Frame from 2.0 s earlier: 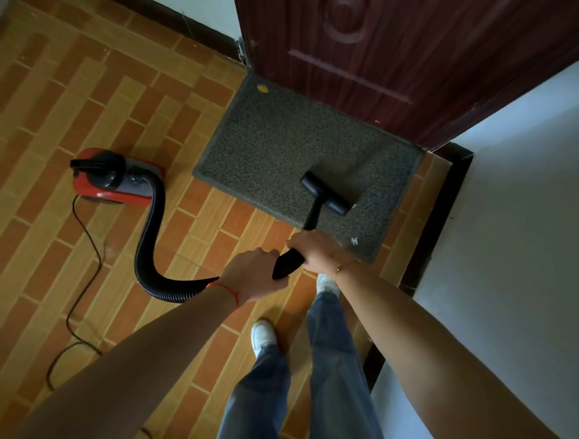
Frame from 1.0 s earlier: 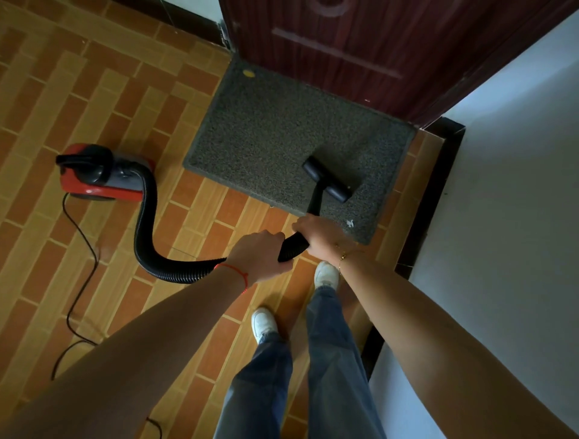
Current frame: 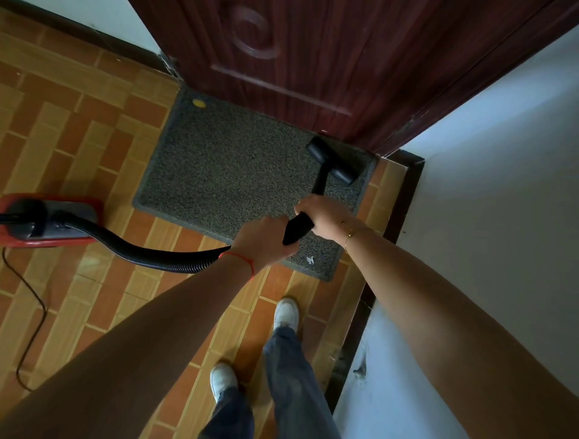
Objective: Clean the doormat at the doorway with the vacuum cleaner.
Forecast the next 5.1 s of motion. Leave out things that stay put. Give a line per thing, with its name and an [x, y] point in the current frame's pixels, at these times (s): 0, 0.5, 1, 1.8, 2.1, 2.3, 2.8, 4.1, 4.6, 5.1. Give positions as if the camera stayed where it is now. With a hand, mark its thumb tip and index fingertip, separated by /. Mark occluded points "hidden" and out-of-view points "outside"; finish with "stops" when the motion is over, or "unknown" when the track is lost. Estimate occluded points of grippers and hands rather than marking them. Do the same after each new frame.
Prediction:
black vacuum wand with hose and nozzle: [299, 225] [271, 269] [219, 345] [203, 387] [232, 363] [253, 335] [299, 263] [200, 367] [164, 402] [217, 337]
left hand: [296, 236]/[285, 229] [265, 282]/[252, 278] [207, 368]/[197, 357] [186, 414]/[178, 398] [219, 386]/[210, 372] [244, 357]/[233, 341] [296, 276]/[283, 265] [187, 394]/[176, 381] [147, 433]/[139, 415] [207, 360]/[197, 348]
right hand: [311, 223]/[302, 221] [281, 261]/[278, 261] [232, 332]/[228, 332] [221, 371]/[212, 368] [248, 351]/[240, 344] [269, 326]/[259, 320] [314, 255]/[303, 252] [216, 351]/[208, 349] [183, 386]/[173, 380] [234, 325]/[224, 320]

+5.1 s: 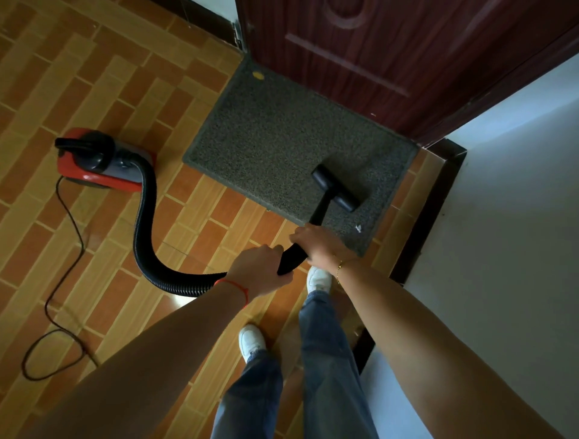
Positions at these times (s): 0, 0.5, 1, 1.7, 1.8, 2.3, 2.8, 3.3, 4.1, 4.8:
black vacuum wand with hose and nozzle: [295, 255] [354, 182] [365, 154] [260, 233] [242, 248] [203, 273] [257, 211] [302, 127] [238, 154] [135, 244]
left hand: [292, 267]/[279, 260] [354, 185]/[341, 184] [367, 157]/[353, 156] [255, 242]/[242, 240] [236, 258]/[224, 255] [193, 286]/[183, 280] [251, 217]/[239, 214] [300, 127]/[289, 132] [232, 156]/[223, 160] [119, 254]/[112, 254]
right hand: [307, 250]/[297, 246] [362, 182]/[352, 177] [374, 153]/[366, 151] [273, 221]/[261, 223] [257, 237]/[245, 238] [222, 262]/[209, 260] [270, 199]/[257, 200] [312, 125]/[300, 126] [248, 146]/[236, 150] [157, 230]/[144, 235]

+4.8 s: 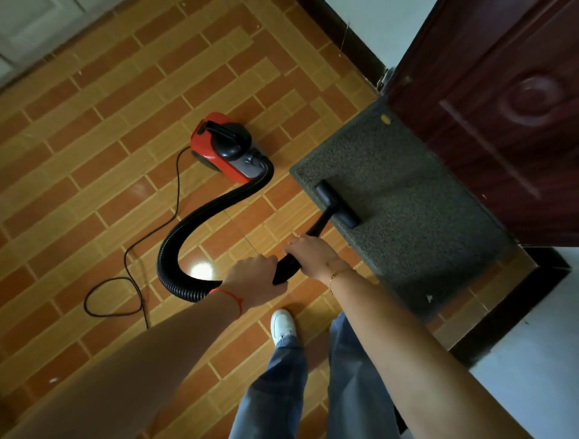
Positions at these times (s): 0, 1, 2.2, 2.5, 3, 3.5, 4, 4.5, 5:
black vacuum wand with hose and nozzle: [289, 266] [381, 168] [373, 211] [353, 256] [347, 294] [402, 304] [491, 294] [541, 286] [537, 315]
left hand: [285, 275]/[272, 269] [384, 171]/[371, 171] [373, 219]/[361, 216] [350, 267]/[339, 260] [341, 306]/[332, 296] [401, 314]/[391, 301] [496, 304]/[482, 293] [553, 295]/[537, 283] [550, 326]/[535, 315]
right hand: [304, 256]/[290, 256] [387, 164]/[376, 164] [381, 205]/[370, 209] [365, 248]/[355, 247] [356, 291]/[351, 287] [408, 300]/[401, 297] [491, 292]/[487, 291] [536, 283]/[536, 282] [529, 311]/[535, 313]

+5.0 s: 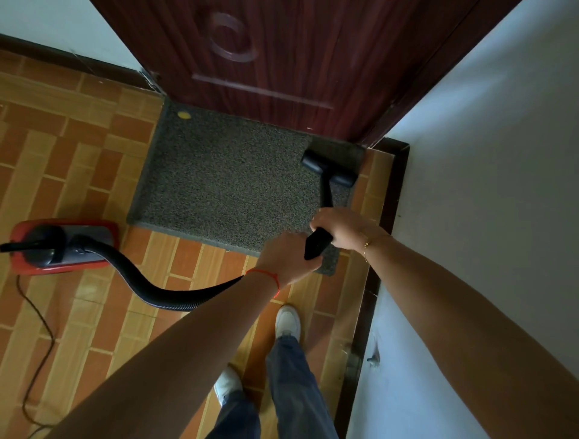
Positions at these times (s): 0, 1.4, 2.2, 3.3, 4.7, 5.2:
black vacuum wand with hose and nozzle: [318, 242] [225, 412] [293, 302] [321, 245] [146, 388] [175, 309]
left hand: [319, 251]/[303, 249] outside/[203, 425] [293, 317]/[277, 308] [321, 254]/[307, 249] [132, 414]/[123, 405] [166, 325]/[156, 321]
right hand: [326, 234]/[323, 237] [239, 391]/[232, 387] [304, 286]/[296, 286] [331, 237]/[322, 236] [165, 366]/[157, 365] [192, 287]/[181, 289]

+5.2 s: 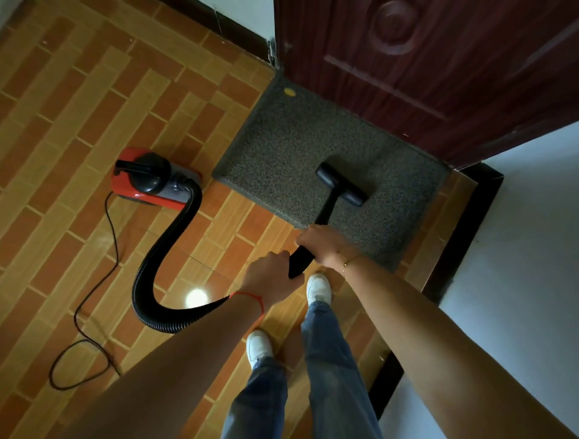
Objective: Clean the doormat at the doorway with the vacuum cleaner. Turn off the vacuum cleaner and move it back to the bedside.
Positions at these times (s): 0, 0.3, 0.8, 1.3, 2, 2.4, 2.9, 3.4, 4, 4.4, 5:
black vacuum wand with hose and nozzle: [301, 259] [339, 203] [358, 154] [305, 184] [194, 211] [127, 190] [86, 109] [121, 92] [154, 117] [156, 116] [132, 115]
left hand: [301, 269]/[286, 264] [339, 211]/[327, 211] [359, 160]/[348, 162] [298, 200]/[291, 190] [139, 202]/[139, 182] outside outside [13, 91]/[11, 80] [77, 142]/[83, 136] [102, 145]/[100, 133] [101, 143]/[106, 121]
right hand: [315, 245]/[302, 245] [346, 193]/[337, 195] [365, 149]/[357, 152] [317, 175]/[305, 178] [212, 222]/[208, 223] [160, 217]/[156, 200] [94, 142]/[94, 122] [101, 109]/[113, 96] [120, 123]/[130, 115] [112, 126]/[136, 106] [120, 144]/[136, 107]

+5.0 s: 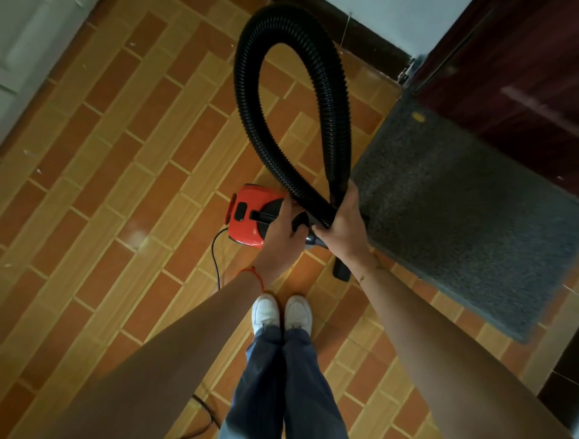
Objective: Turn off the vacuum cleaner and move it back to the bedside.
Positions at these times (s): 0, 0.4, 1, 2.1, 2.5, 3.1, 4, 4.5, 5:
red canister vacuum cleaner: [270, 218] [270, 218] [270, 218] [271, 220] [270, 231] [243, 288] outside outside outside
black vacuum wand with hose and nozzle: [338, 190] [334, 184] [325, 182] [330, 184] [351, 176] outside hidden hidden hidden
left hand: [297, 225]/[301, 195] [249, 231]/[251, 208] [246, 235]/[241, 208] [282, 224]/[279, 214] [281, 233]/[277, 220] [250, 302]/[241, 270] outside outside unknown
right hand: [312, 222]/[342, 179] [310, 206]/[334, 176] [299, 204]/[323, 181] [306, 206]/[327, 180] [320, 202]/[344, 173] [455, 212]/outside unknown

